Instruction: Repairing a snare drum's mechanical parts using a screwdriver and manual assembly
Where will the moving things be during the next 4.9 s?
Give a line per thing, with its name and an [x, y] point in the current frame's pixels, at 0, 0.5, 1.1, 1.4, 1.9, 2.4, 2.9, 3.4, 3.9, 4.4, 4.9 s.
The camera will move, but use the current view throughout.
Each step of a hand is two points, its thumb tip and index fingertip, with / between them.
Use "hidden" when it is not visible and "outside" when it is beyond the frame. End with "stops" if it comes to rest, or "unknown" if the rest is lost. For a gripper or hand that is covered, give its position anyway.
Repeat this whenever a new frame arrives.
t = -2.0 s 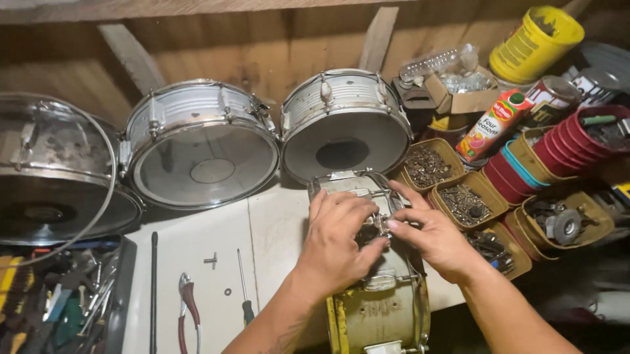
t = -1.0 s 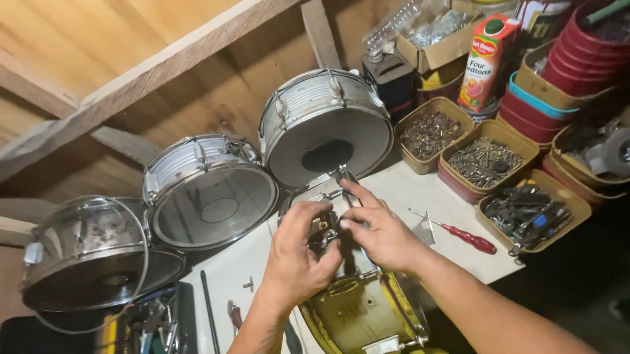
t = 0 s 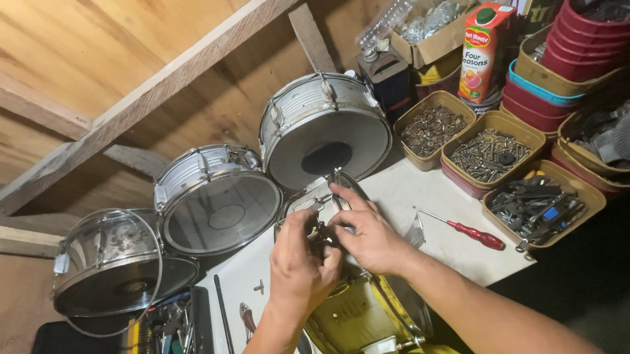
yellowed white snare drum: [354, 273] [355, 274] [354, 274] [349, 275] [341, 278] [339, 281] [321, 291] [314, 294] [310, 293] [307, 292] [305, 294]
left hand: [319, 249]/[314, 215] [317, 247]/[310, 216] [319, 251]/[308, 222] [316, 249]/[308, 223] [316, 252]/[306, 226] [318, 257]/[304, 221] [311, 262]/[297, 223] [312, 260]/[290, 221] [304, 256]/[284, 217] stops
right hand: [335, 230]/[329, 235] [331, 226]/[329, 235] [331, 231]/[332, 238] [334, 231]/[335, 236] [326, 232]/[328, 242] [329, 236]/[333, 245] [323, 243]/[311, 223] [319, 231]/[318, 228] [322, 230]/[313, 229] [320, 241]/[322, 235] [318, 244]/[303, 229]

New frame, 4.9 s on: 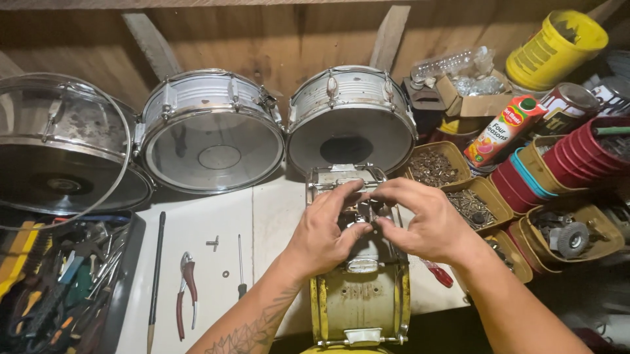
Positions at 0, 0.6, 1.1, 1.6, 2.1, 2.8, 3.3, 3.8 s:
yellowed white snare drum: [359, 258] [357, 263] [358, 264] [358, 262] [364, 245] [375, 250] [341, 245] [313, 246]
red-handled screwdriver: [430, 265] [430, 265] [430, 265] [430, 265] [430, 265] [423, 253] [447, 291] [519, 314]
left hand: [368, 222]/[360, 178] [366, 228]/[355, 179] [364, 226]/[354, 179] [358, 232]/[353, 182] [357, 229]/[343, 183] [324, 223]/[322, 190] [303, 239]/[297, 222] [354, 332]/[375, 308]
right hand: [379, 217]/[371, 198] [376, 224]/[366, 200] [376, 228]/[367, 207] [374, 226]/[373, 209] [496, 215]/[505, 218] [437, 267]/[434, 261] [444, 311]/[451, 299] [475, 320]/[487, 312]

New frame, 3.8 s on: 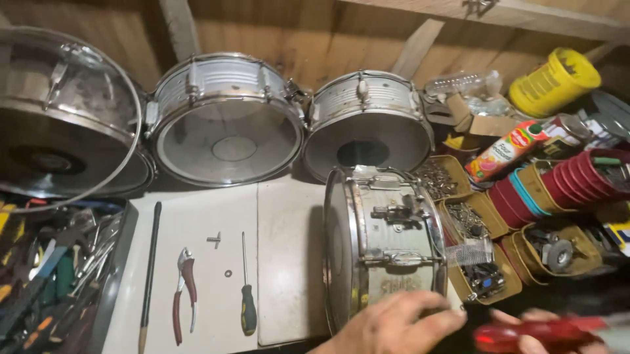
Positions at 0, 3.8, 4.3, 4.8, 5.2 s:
yellowed white snare drum: [384, 251] [419, 207] [403, 226] [402, 237] [406, 235]
red-handled screwdriver: [581, 326] hidden [331, 225] [341, 219] [339, 217]
right hand: [523, 331]/[530, 323] [425, 197]/[421, 179] [417, 216]/[418, 188] stops

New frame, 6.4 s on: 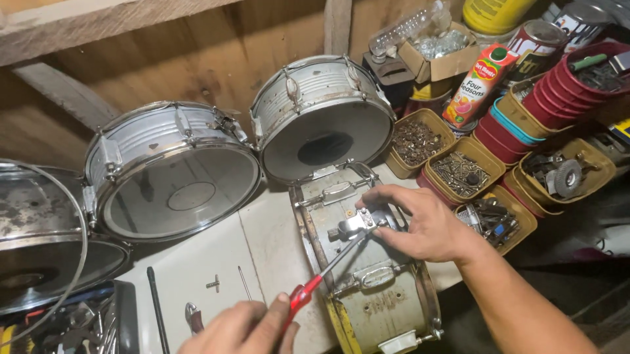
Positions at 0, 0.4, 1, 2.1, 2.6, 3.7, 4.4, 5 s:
yellowed white snare drum: [364, 263] [367, 265] [369, 269] [370, 274] [368, 274] [355, 272] [359, 276] [361, 274]
red-handled screwdriver: [313, 283] [325, 295] [327, 298] [333, 302] [330, 302] [322, 296] [325, 306] [323, 306]
left hand: [299, 320]/[285, 297] [307, 327]/[294, 326] [313, 336]/[302, 319] [318, 339]/[309, 327] [322, 345]/[309, 329] [312, 335]/[303, 306] [310, 341]/[304, 319] [309, 346]/[303, 318]
right hand: [375, 233]/[366, 198] [375, 233]/[365, 201] [376, 234]/[366, 203] [377, 237]/[367, 207] [375, 236]/[367, 205] [389, 219]/[378, 202] [391, 220]/[382, 206] [383, 218]/[381, 200]

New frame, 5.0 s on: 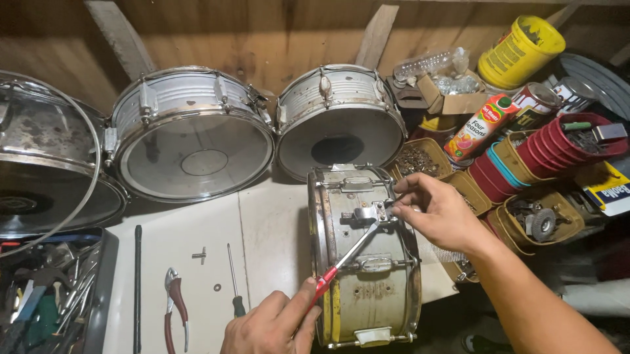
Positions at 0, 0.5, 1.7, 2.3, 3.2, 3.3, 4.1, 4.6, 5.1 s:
red-handled screwdriver: [332, 272] [309, 199] [387, 197] [394, 199] [391, 198] [391, 198] [391, 201] [392, 205] [392, 207]
left hand: [312, 306]/[312, 279] [319, 238]/[310, 235] [360, 224]/[355, 209] [362, 228]/[367, 207] [358, 226]/[361, 209] [359, 226]/[361, 209] [366, 231]/[360, 212] [367, 233]/[361, 214] [360, 236]/[360, 216]
right hand: [395, 209]/[395, 195] [393, 209]/[397, 194] [392, 213]/[399, 204] [394, 213]/[407, 210] [395, 214]/[395, 224] [397, 213]/[399, 224] [392, 217]/[393, 228] stops

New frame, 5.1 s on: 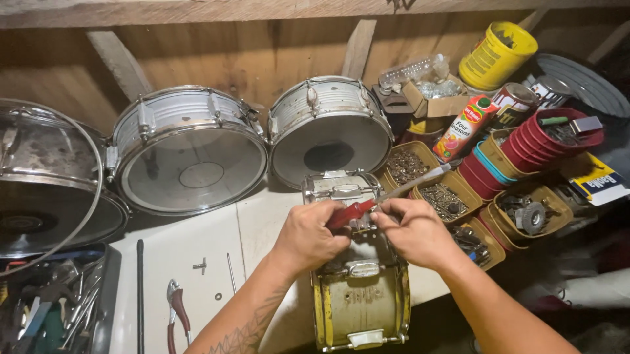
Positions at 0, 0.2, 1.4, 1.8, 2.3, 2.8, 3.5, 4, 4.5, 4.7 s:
red-handled screwdriver: [369, 205] [361, 204] [287, 215] stops
left hand: [346, 236]/[344, 217] [340, 238]/[340, 214] [350, 219]/[351, 203] [350, 216]/[349, 203] [349, 216]/[347, 205] [351, 219]/[349, 208] stops
right hand: [374, 220]/[372, 226] [376, 224]/[375, 229] [377, 210]/[375, 212] [369, 207]/[371, 211] [372, 209]/[375, 215] [374, 209]/[376, 216] [370, 212]/[370, 217] [373, 214]/[372, 218] [374, 210]/[385, 198] [376, 210]/[390, 200]

